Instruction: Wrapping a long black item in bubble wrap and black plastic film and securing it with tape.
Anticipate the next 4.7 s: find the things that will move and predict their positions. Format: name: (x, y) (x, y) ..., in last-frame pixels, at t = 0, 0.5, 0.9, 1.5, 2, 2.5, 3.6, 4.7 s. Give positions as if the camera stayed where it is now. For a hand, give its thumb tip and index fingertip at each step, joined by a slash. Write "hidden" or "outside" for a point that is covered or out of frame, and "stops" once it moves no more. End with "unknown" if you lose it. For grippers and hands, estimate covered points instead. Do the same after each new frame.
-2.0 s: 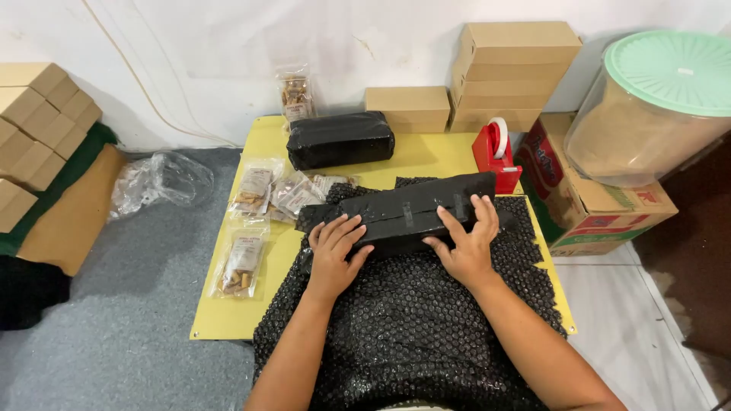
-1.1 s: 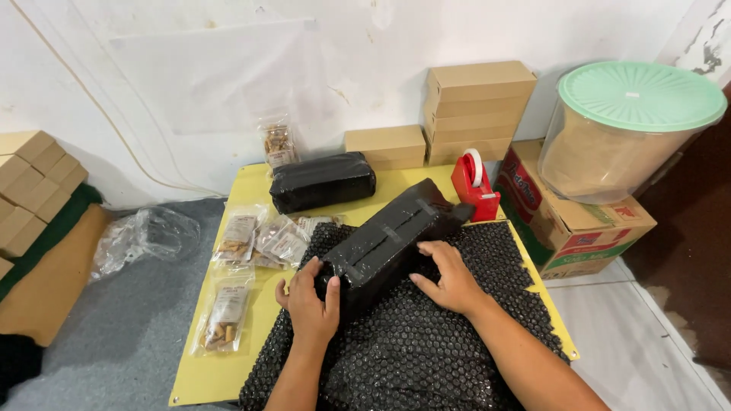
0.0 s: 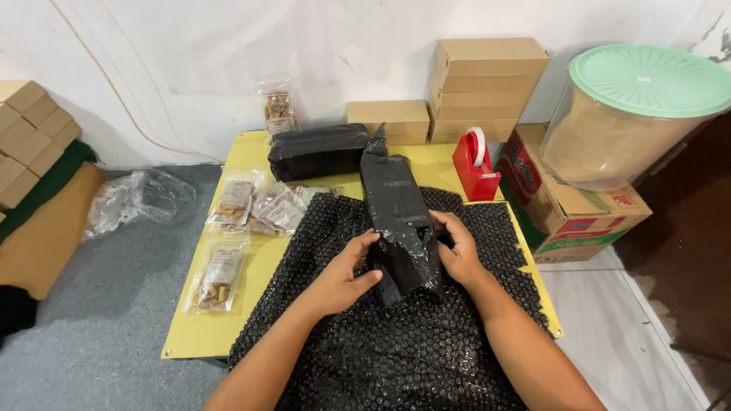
left hand: (376, 274)/(377, 237) (361, 250)/(361, 232) (393, 291)/(388, 263) (370, 269)/(371, 267) (379, 282)/(377, 273) (373, 291)/(382, 273) (397, 315)/(390, 255) (398, 313)/(391, 270)
right hand: (431, 241)/(425, 211) (441, 238)/(435, 215) (413, 299)/(416, 229) (442, 276)/(428, 255) (422, 279)/(422, 277) (416, 282)/(420, 288) (435, 296)/(431, 269) (420, 270)/(403, 263)

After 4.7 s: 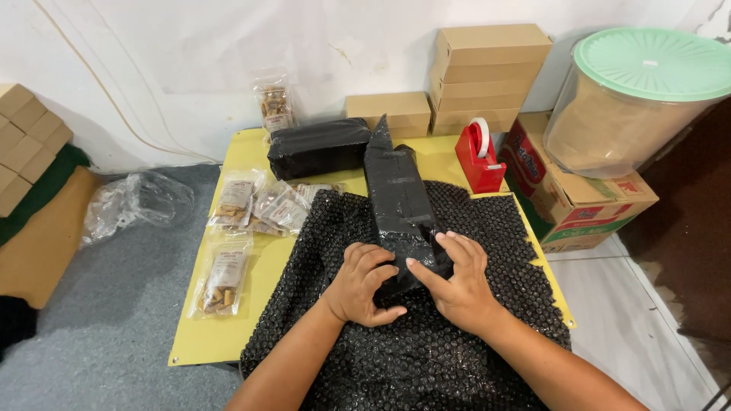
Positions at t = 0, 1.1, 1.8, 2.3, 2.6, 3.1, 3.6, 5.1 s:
left hand: (408, 314)/(398, 271) (398, 326)/(409, 253) (400, 331)/(405, 253) (394, 325)/(400, 250) (394, 324)/(399, 249) (400, 306)/(394, 242) (384, 260)/(382, 233) (385, 259)/(385, 255)
right hand: (428, 270)/(410, 264) (422, 273)/(415, 275) (420, 273)/(420, 274) (439, 306)/(420, 284) (422, 294)/(420, 283) (416, 269)/(419, 268) (414, 273)/(418, 245) (433, 263)/(421, 262)

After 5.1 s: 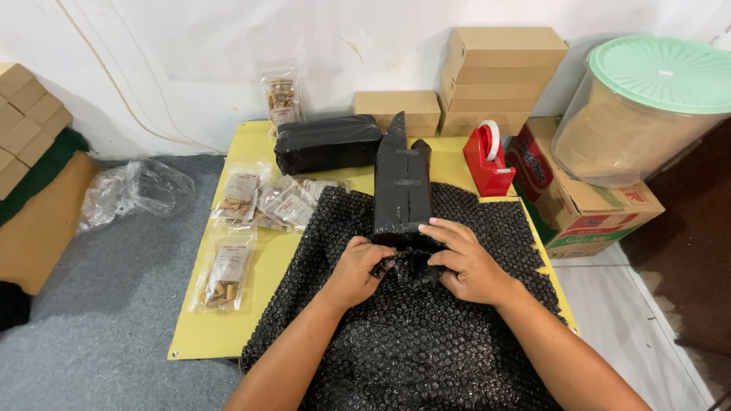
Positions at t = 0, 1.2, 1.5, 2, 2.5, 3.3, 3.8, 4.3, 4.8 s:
left hand: (394, 260)/(393, 256) (393, 315)/(401, 269) (399, 316)/(409, 265) (407, 321)/(409, 269) (408, 324)/(411, 273) (380, 260)/(357, 239) (391, 278)/(386, 263) (383, 297)/(393, 270) (394, 295)/(405, 272)
right hand: (443, 266)/(431, 264) (445, 288)/(437, 276) (444, 273)/(452, 263) (434, 276)/(426, 265) (434, 280)/(417, 266) (431, 278)/(420, 268) stops

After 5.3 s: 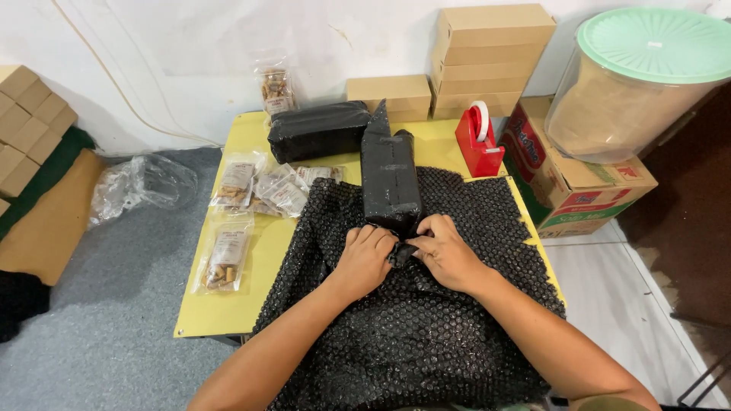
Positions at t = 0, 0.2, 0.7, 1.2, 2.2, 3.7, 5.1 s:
left hand: (386, 258)/(395, 243) (382, 255)/(389, 244) (387, 239)/(383, 246) (385, 231)/(378, 245) (393, 230)/(373, 205) (395, 224)/(390, 237) (394, 222)/(383, 223)
right hand: (413, 250)/(409, 245) (412, 248)/(412, 244) (403, 236)/(413, 241) (403, 243)/(415, 241) (411, 225)/(418, 235) (411, 230)/(404, 217) (403, 217)/(407, 218)

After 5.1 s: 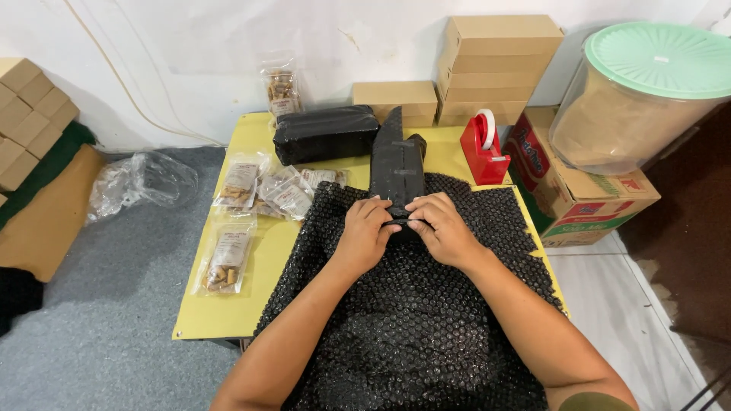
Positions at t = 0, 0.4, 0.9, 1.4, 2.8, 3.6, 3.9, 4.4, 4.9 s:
long black-wrapped parcel with loose ends: (397, 180) (397, 181) (398, 180) (403, 178) (407, 174) (405, 167) stops
left hand: (400, 225)/(388, 226) (399, 222)/(394, 217) (394, 219)/(394, 216) (409, 215)/(413, 213) (408, 214)/(406, 211) (411, 215)/(408, 207) (407, 214)/(406, 205) stops
right hand: (409, 221)/(413, 222) (409, 220)/(411, 220) (411, 218)/(405, 214) (432, 218)/(427, 197) (415, 230)/(423, 189) (420, 214)/(422, 195) (441, 199)/(427, 185) (462, 179)/(455, 172) (506, 140)/(504, 147)

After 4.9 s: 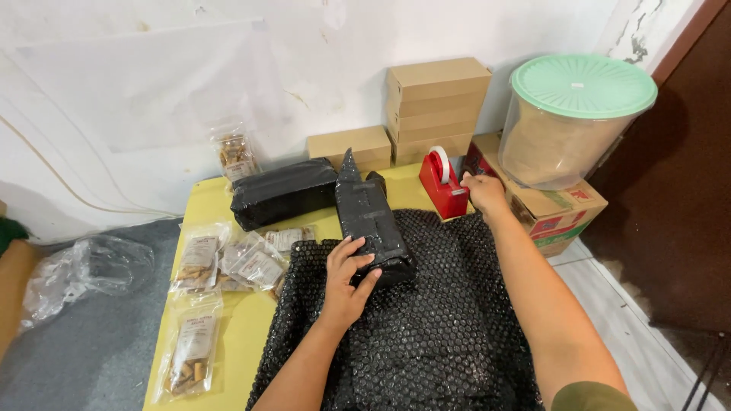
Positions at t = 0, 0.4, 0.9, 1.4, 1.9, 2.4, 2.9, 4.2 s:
strip of clear tape: hidden hidden (454, 178) (458, 190) (459, 200) (454, 215) (450, 207) (390, 269)
right hand: (460, 176)/(460, 182) (453, 182)/(456, 192) (457, 180)/(459, 184) (465, 196)/(467, 198) (465, 206)/(465, 208) (458, 221)/(456, 220) (449, 201)/(449, 197) (392, 276)/(389, 278)

